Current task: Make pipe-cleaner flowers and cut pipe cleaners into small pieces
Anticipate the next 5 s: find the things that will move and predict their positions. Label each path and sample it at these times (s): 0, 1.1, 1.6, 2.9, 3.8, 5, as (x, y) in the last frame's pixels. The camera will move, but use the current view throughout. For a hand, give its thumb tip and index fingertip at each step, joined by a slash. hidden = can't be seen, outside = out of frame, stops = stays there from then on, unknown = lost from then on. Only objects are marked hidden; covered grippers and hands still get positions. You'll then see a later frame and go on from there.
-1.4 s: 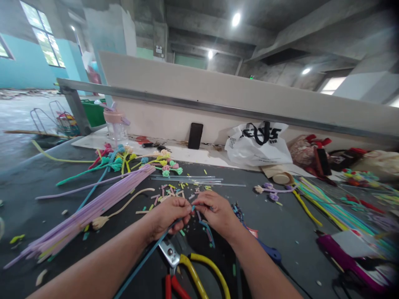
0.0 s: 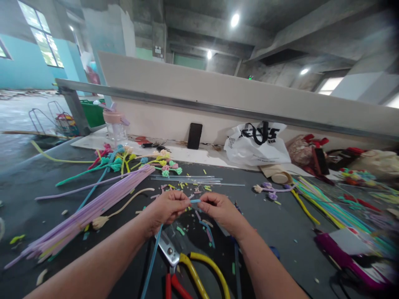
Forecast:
light blue pipe cleaner: (159, 233) (164, 239) (166, 241) (163, 249) (160, 256) (154, 236)
left hand: (193, 201)/(186, 207) (194, 208)/(191, 213) (198, 209)/(192, 216) (189, 203)/(190, 209) (190, 205)/(191, 211) (190, 198)/(192, 192)
right hand: (198, 205)/(201, 209) (196, 202)/(195, 202) (197, 201)/(202, 208) (198, 203)/(198, 209) (194, 197)/(196, 207) (203, 205)/(205, 208)

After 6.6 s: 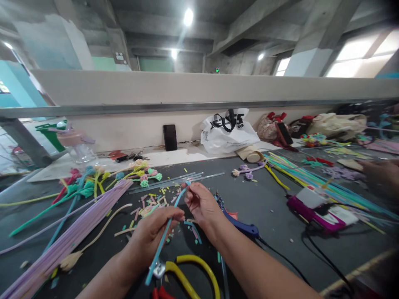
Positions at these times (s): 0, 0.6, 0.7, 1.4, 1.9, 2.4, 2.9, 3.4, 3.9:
light blue pipe cleaner: (168, 224) (177, 204) (177, 205) (168, 213) (167, 199) (172, 199) (160, 212) (156, 227) (151, 210)
left hand: (173, 223)/(184, 215) (177, 215)/(174, 231) (176, 213)/(176, 226) (164, 207)/(167, 218) (169, 203)/(166, 212) (173, 205)/(170, 212) (166, 209)/(163, 215) (166, 202)/(165, 210) (142, 192)/(139, 195)
right hand: (190, 186)/(194, 190) (182, 195)/(180, 201) (182, 197)/(179, 202) (174, 206)/(170, 210) (175, 205)/(170, 209) (178, 198)/(176, 205) (171, 210)/(166, 217) (167, 217)/(162, 229) (158, 230)/(162, 230)

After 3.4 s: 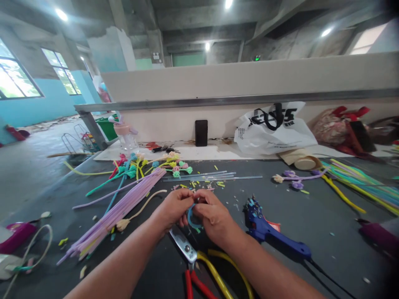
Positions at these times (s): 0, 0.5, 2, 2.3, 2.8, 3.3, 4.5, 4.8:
light blue pipe cleaner: (190, 218) (186, 201) (201, 171) (177, 191) (175, 193) (176, 190) (176, 184) (177, 181)
left hand: (200, 196)/(198, 204) (176, 183)/(174, 185) (200, 192)/(210, 194) (201, 196)/(206, 198) (200, 194)/(203, 197) (196, 190)/(198, 197) (195, 190)/(195, 194) (194, 192)/(191, 198)
right hand: (200, 211)/(195, 221) (194, 221)/(197, 223) (216, 196)/(215, 197) (205, 210)/(205, 209) (205, 205)/(208, 209) (202, 221)/(204, 225) (200, 207)/(199, 212) (198, 216)/(198, 223)

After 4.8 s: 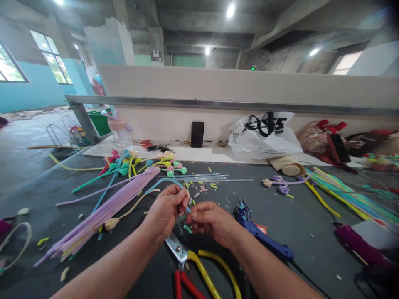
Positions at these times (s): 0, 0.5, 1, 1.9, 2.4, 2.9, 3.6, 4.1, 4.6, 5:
light blue pipe cleaner: (171, 180) (172, 183) (170, 179) (178, 187) (180, 179) (180, 185) (184, 181) (193, 179) (193, 174) (199, 173)
left hand: (188, 192)/(184, 198) (189, 191)/(187, 196) (185, 188)/(181, 193) (192, 195)/(192, 195) (203, 209)/(201, 208) (201, 203)/(199, 207) (198, 199)/(196, 204) (201, 204)/(199, 207) (198, 213)/(198, 209) (194, 214)/(198, 211)
right hand: (190, 216)/(190, 223) (190, 210)/(186, 222) (189, 213)/(187, 226) (192, 214)/(202, 224) (199, 203)/(199, 219) (200, 198)/(198, 218) (198, 198)/(195, 213) (200, 207)/(199, 220) (201, 210)/(199, 221) (202, 213)/(199, 223)

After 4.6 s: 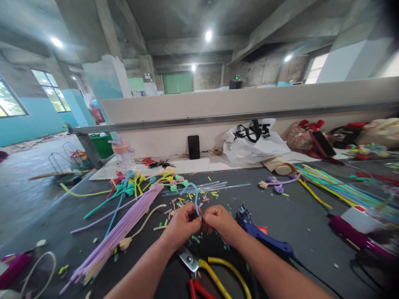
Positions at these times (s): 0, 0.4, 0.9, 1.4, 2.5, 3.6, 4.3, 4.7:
light blue pipe cleaner: (194, 186) (199, 185) (195, 186) (192, 194) (196, 194) (174, 199) (171, 195) (181, 194)
left hand: (202, 221)/(202, 218) (199, 224)/(202, 220) (204, 216)/(203, 217) (202, 216)/(200, 216) (203, 211)/(199, 218) (190, 201)/(191, 206) (188, 199)/(189, 205) (187, 199)/(191, 196)
right hand: (205, 219)/(204, 229) (206, 222)/(204, 232) (205, 219)/(205, 231) (204, 219)/(206, 233) (203, 217)/(206, 231) (194, 220)/(198, 227) (192, 226)/(197, 234) (199, 211)/(199, 217)

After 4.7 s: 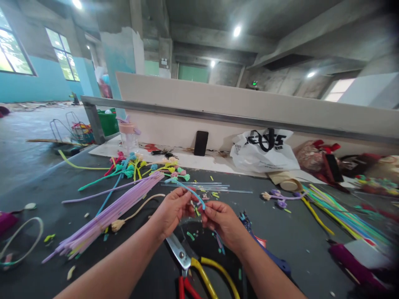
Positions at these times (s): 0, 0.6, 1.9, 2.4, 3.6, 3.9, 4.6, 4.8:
light blue pipe cleaner: (186, 188) (175, 191) (182, 254) (175, 243) (194, 259) (213, 222) (207, 271) (199, 251)
left hand: (193, 194)/(196, 191) (199, 202)/(202, 207) (206, 219)/(202, 224) (207, 210)/(206, 222) (212, 226)/(212, 225) (214, 229)/(209, 237) (204, 206)/(212, 219) (195, 227)/(216, 225)
right hand: (204, 209)/(201, 215) (203, 206)/(204, 216) (207, 207)/(211, 223) (207, 211)/(204, 210) (212, 201)/(212, 206) (227, 191)/(227, 196) (214, 209)/(212, 211) (220, 205)/(219, 206)

